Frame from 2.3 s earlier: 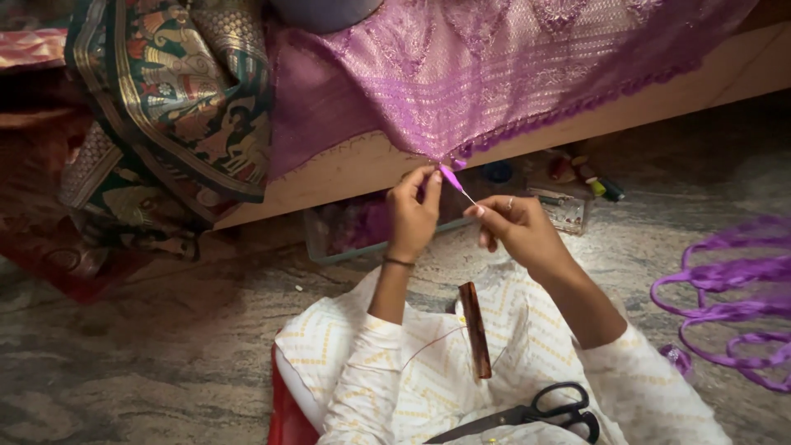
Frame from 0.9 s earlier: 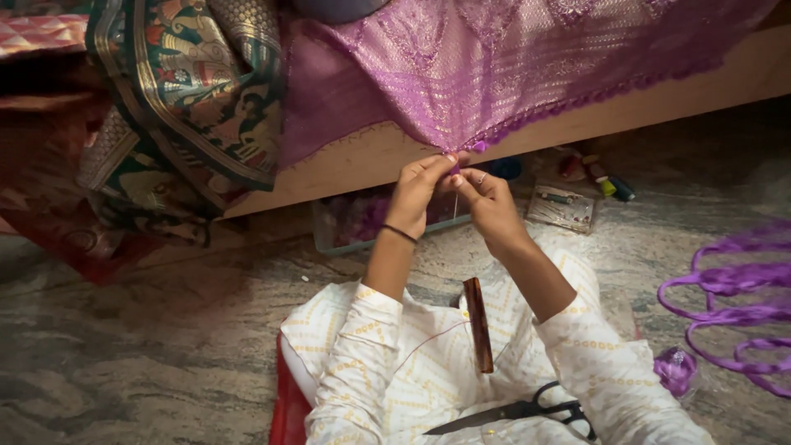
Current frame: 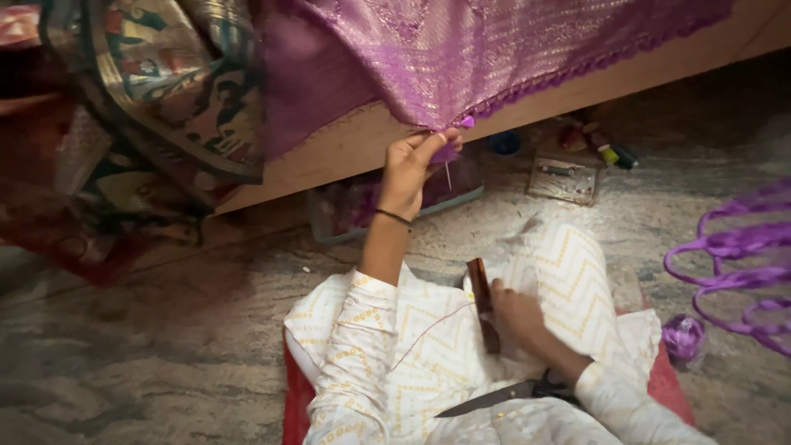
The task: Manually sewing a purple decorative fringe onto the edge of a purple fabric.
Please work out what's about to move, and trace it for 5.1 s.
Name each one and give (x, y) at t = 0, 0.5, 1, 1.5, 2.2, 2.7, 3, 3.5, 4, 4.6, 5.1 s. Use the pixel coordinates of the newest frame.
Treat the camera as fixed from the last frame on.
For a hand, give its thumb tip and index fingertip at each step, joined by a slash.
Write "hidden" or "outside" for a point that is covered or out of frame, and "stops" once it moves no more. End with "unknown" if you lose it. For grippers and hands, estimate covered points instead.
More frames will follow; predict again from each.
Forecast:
brown comb: (483, 305) (470, 309) (516, 213) (525, 211) (505, 142) (507, 155) (498, 153) (517, 188) (548, 193) (515, 338) (525, 354)
purple fabric with fringe: (482, 56) (480, 61) (467, 60) (479, 37) (491, 33) (487, 40) (485, 45) (493, 35) (492, 44) (478, 36) (492, 37)
left hand: (440, 136)/(455, 135) (441, 134)/(459, 133) (438, 130)/(453, 129) (431, 130)/(447, 128) (431, 132)/(446, 135) (434, 135)/(449, 138) (434, 139)/(448, 139) (436, 139)/(449, 141) (441, 146)/(452, 143) (438, 152)/(446, 151) (447, 164)/(445, 160)
right hand: (483, 314)/(498, 296) (476, 327)/(480, 309) (515, 209)/(519, 196) (546, 182)/(517, 170) (513, 144)/(483, 129) (523, 156)/(494, 145) (519, 156)/(493, 144) (513, 183)/(501, 169) (501, 170)/(481, 162) (508, 324)/(501, 323) (448, 142)/(438, 147)

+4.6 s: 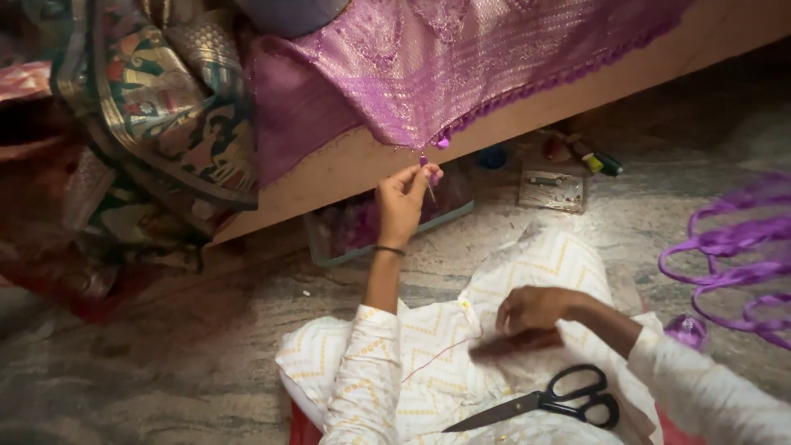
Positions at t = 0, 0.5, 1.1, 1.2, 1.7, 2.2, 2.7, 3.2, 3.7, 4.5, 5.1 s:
brown comb: (514, 344) (531, 363) stops
purple fabric with fringe: (457, 64) (465, 61) (465, 41) (465, 35) (444, 30) (430, 40) (432, 50) (429, 51) (441, 48) (448, 53) (438, 40)
right hand: (508, 331)/(502, 331) (436, 160)/(427, 166) (441, 180)/(431, 183) (450, 188)/(441, 173) (354, 20)/outside (357, 16)/(358, 16) (359, 16)/outside (359, 7)/(350, 10) (398, 64)/(394, 40) (372, 36)/(375, 38) outside/(388, 5)

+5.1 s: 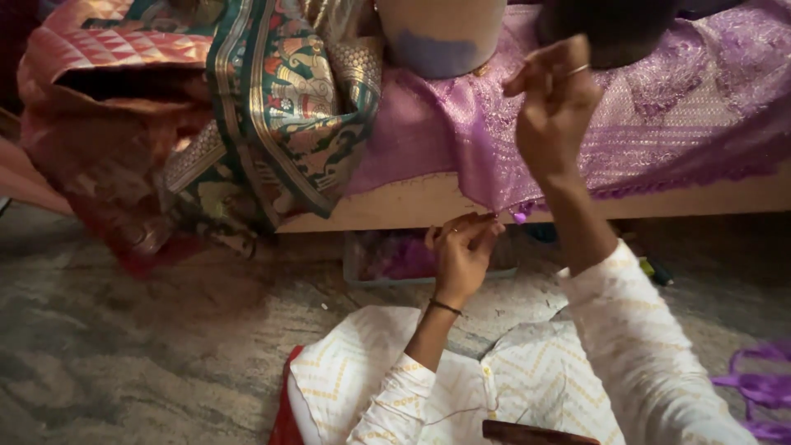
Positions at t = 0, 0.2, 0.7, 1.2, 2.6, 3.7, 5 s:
purple fabric with fringe: (593, 124) (569, 131) (586, 119) (604, 126) stops
purple thread tassel with needle: (497, 224) (497, 225) (496, 225) (525, 210) stops
gold thread bunch: (514, 79) (529, 67) (515, 117) (520, 120) (470, 85) (468, 74) (471, 126)
left hand: (496, 229)/(498, 226) (500, 231)/(503, 232) (494, 229)/(493, 227) (516, 143)/(496, 145) (453, 94)/(429, 99) (443, 78)/(430, 76) (463, 141)/(461, 117)
right hand: (540, 66)/(529, 68) (640, 36)/(631, 42) (542, 151)/(542, 142) (538, 152)/(534, 141) (576, 75)/(576, 80) (651, 74)/(660, 52) (552, 153)/(539, 149)

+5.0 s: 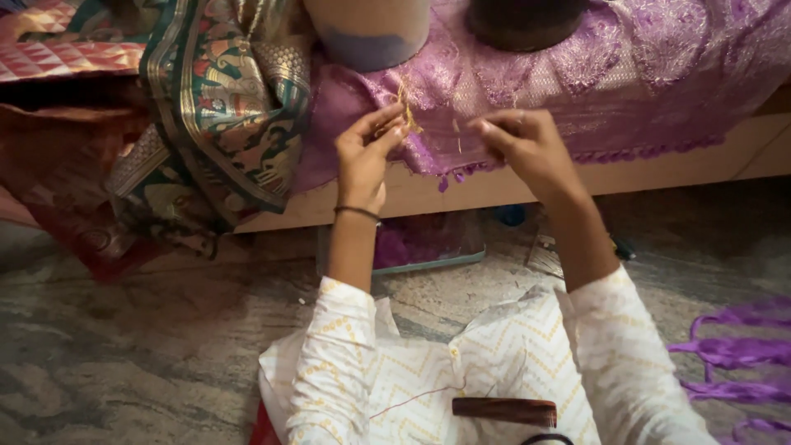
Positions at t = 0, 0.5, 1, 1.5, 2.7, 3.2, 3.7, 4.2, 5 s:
gold thread bunch: (407, 114) (385, 156) (382, 154) (387, 154) (370, 120) (392, 126) (393, 123) (402, 117) (399, 126)
left hand: (403, 129)/(399, 106) (381, 180)/(377, 163) (379, 173)/(365, 149) (380, 171)/(369, 150) (361, 128)/(355, 99) (386, 135)/(377, 118) (367, 105)/(354, 82) (386, 104)/(373, 72) (388, 122)/(372, 105)
right hand: (482, 134)/(472, 131) (490, 220)/(487, 217) (608, 270)/(603, 272) unknown

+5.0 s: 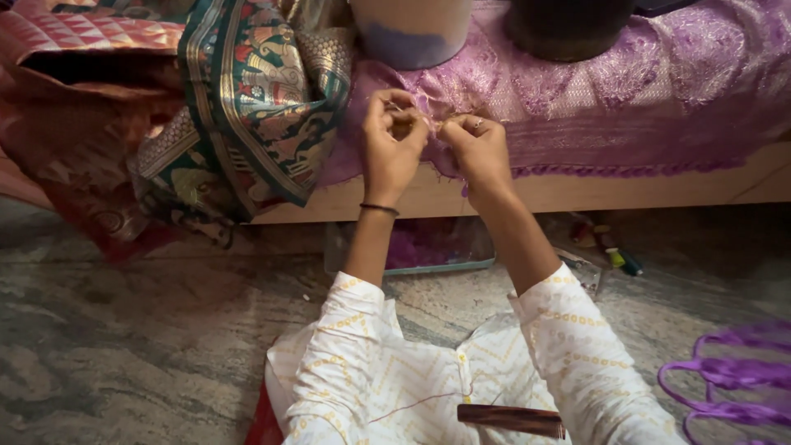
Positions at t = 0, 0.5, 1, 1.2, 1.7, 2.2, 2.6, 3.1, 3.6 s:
gold thread bunch: (435, 121) (439, 123) (451, 125) (456, 122) (465, 129) (475, 128) (475, 136) (470, 147) (457, 126)
left hand: (424, 116)/(409, 97) (408, 108)/(390, 95) (441, 131)/(430, 101) (438, 132)/(431, 108) (428, 122)/(417, 106) (463, 157)/(466, 152) (464, 157)/(466, 150) (437, 136)/(441, 137) (448, 144)/(450, 139)
right hand: (443, 126)/(440, 132) (466, 145)/(466, 142) (462, 117)/(463, 121) (479, 106)/(480, 111) (502, 124)/(497, 129) (495, 136)/(498, 132) (477, 159)/(472, 156) (518, 143)/(510, 169) (470, 142)/(458, 141)

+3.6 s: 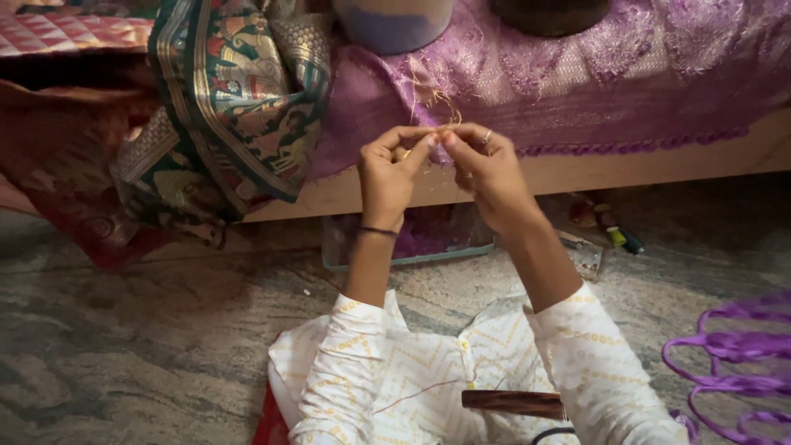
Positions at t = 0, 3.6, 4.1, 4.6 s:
purple fabric with fringe: (552, 87) (552, 87) (530, 122) (540, 100)
green and gold patterned fabric: (231, 111) (198, 120) (189, 105) (249, 114)
left hand: (431, 138)/(432, 132) (335, 77)/(318, 49) (333, 81)/(338, 53) (366, 118)/(355, 88)
right hand: (453, 135)/(440, 135) (635, 68)/(632, 69) (756, 82)/(744, 89) (710, 44)/(737, 2)

